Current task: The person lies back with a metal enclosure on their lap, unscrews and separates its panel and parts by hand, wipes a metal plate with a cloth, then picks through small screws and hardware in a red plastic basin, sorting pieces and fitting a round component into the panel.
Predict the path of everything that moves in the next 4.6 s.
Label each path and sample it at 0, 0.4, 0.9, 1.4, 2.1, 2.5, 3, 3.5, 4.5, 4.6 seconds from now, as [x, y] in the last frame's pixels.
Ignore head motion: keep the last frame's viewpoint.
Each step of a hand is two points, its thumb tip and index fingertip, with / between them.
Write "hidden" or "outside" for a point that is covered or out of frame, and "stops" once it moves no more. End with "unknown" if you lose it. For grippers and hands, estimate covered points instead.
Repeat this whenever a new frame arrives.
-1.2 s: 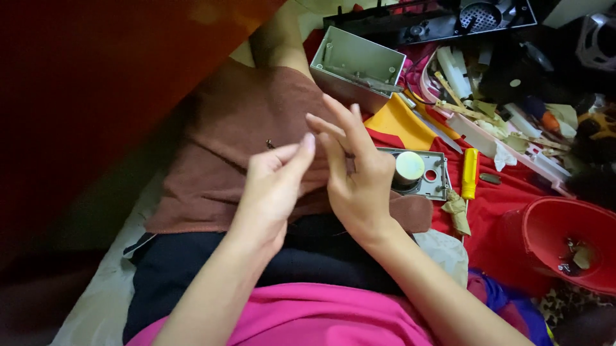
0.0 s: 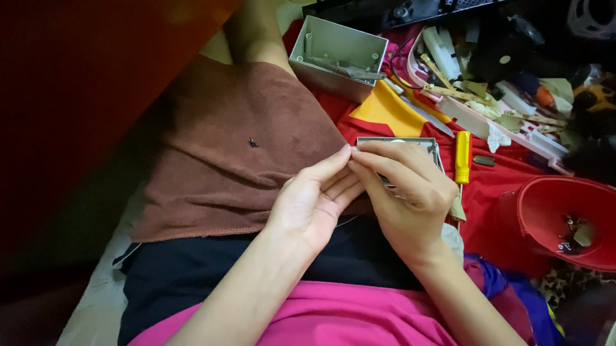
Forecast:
small metal screw: [350, 150] [352, 156] [354, 157] [367, 158] [406, 140] hidden hidden hidden hidden hidden
left hand: [341, 154]/[352, 151] [343, 161]/[354, 157] [346, 161]/[356, 156] [344, 161]/[362, 159] [417, 206]/[406, 168] [414, 209]/[405, 175] [414, 209]/[405, 174] [414, 210]/[404, 174] [202, 143]/[204, 133] [210, 148]/[207, 137]
right hand: [354, 168]/[354, 152] [359, 169]/[357, 155] [360, 170]/[358, 157] [370, 165]/[373, 149] [408, 141]/[410, 140] [405, 141]/[408, 141] [404, 142]/[405, 141] [402, 145]/[403, 140] [255, 155]/[258, 139] [250, 154]/[252, 140]

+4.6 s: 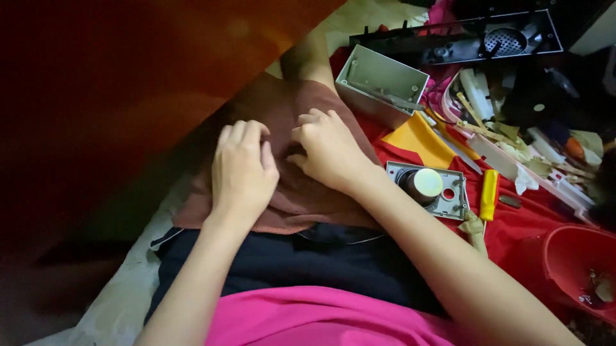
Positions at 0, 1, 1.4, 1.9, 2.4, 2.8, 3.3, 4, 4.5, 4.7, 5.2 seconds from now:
small metal screw: hidden [288, 123] [311, 135] [339, 150] [464, 201] hidden hidden hidden hidden hidden hidden
left hand: [267, 149]/[266, 139] [287, 123]/[306, 126] [310, 147]/[316, 148] [337, 149]/[342, 147] [438, 159]/[437, 162] [432, 170]/[436, 168] stops
right hand: [296, 159]/[300, 147] [296, 125]/[288, 119] [317, 152]/[309, 141] [343, 158]/[343, 150] [468, 206]/[469, 199] [444, 205]/[442, 204] [441, 203]/[438, 205] stops

